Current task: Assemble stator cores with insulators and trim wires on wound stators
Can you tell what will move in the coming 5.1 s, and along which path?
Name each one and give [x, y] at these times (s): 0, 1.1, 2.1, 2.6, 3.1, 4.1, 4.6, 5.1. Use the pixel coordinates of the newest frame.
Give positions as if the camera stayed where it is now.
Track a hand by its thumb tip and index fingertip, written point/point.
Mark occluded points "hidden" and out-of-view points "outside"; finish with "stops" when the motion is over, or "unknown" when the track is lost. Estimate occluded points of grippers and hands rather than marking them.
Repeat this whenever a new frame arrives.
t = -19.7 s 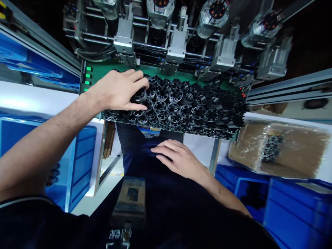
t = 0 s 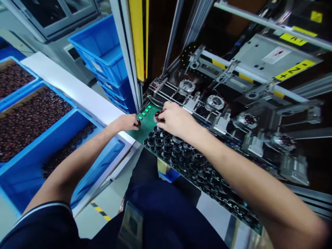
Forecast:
copper-wound stator: [159, 116] hidden [139, 130] stops
copper-wound stator: [250, 120] [250, 120] [259, 98] [139, 121] [133, 127] hidden hidden [137, 121]
copper-wound stator: [284, 142] [284, 142] [241, 128] [213, 118] hidden hidden [147, 124] [147, 124]
steel stator core with black insulators: hidden hidden hidden hidden hidden [186, 117] [192, 99] [214, 109]
steel stator core with black insulators: hidden hidden hidden hidden hidden [228, 136] [233, 122] [253, 138]
right hand: [159, 122]/[160, 122] [301, 152]/[298, 142] unknown

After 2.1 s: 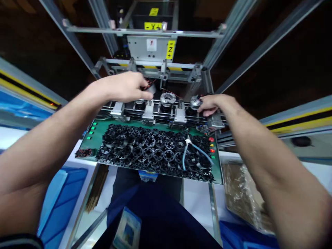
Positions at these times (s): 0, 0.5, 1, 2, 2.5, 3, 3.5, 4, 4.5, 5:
copper-wound stator: [148, 86] [91, 144] [84, 152] hidden hidden [87, 146] stops
copper-wound stator: [153, 112] [123, 117] hidden hidden [98, 143] stops
steel stator core with black insulators: hidden hidden hidden [94, 128] [116, 106] [100, 114] [103, 168] [107, 169] [105, 121] [118, 106]
steel stator core with black insulators: hidden hidden hidden [133, 127] [151, 110] [139, 122] [122, 177] [130, 175] [140, 128] [150, 109]
left hand: [151, 97]/[137, 95] [94, 146]/[91, 146] [85, 155]/[83, 149] [100, 133]/[92, 119] [123, 111]/[118, 103] [106, 121]/[101, 106] [94, 176]/[117, 150] [101, 185]/[121, 152] [109, 129]/[109, 115] [125, 111]/[121, 102]

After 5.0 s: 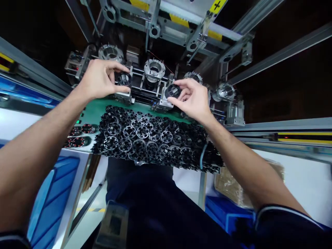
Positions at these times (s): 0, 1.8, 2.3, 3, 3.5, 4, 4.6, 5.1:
steel stator core with black insulators: [123, 80] [92, 175] [73, 192] [108, 51] stops
steel stator core with black insulators: [173, 93] [152, 68] stops
steel stator core with black insulators: hidden hidden hidden hidden hidden hidden [109, 150] [166, 92]
steel stator core with black insulators: hidden hidden hidden hidden hidden hidden [151, 157] [211, 108]
left hand: [135, 90]/[125, 73] [87, 183]/[91, 168] [60, 203]/[101, 161] [36, 189]/[52, 186] [25, 195]/[54, 183] [114, 153]/[115, 144] [119, 161]/[87, 129] [174, 98]/[169, 82]
right hand: [165, 99]/[171, 86] [152, 79]/[150, 63] [81, 209]/[61, 188] [100, 61]/[107, 41] [111, 61]/[110, 46] [114, 144]/[112, 137] [150, 166]/[147, 154] [207, 109]/[216, 99]

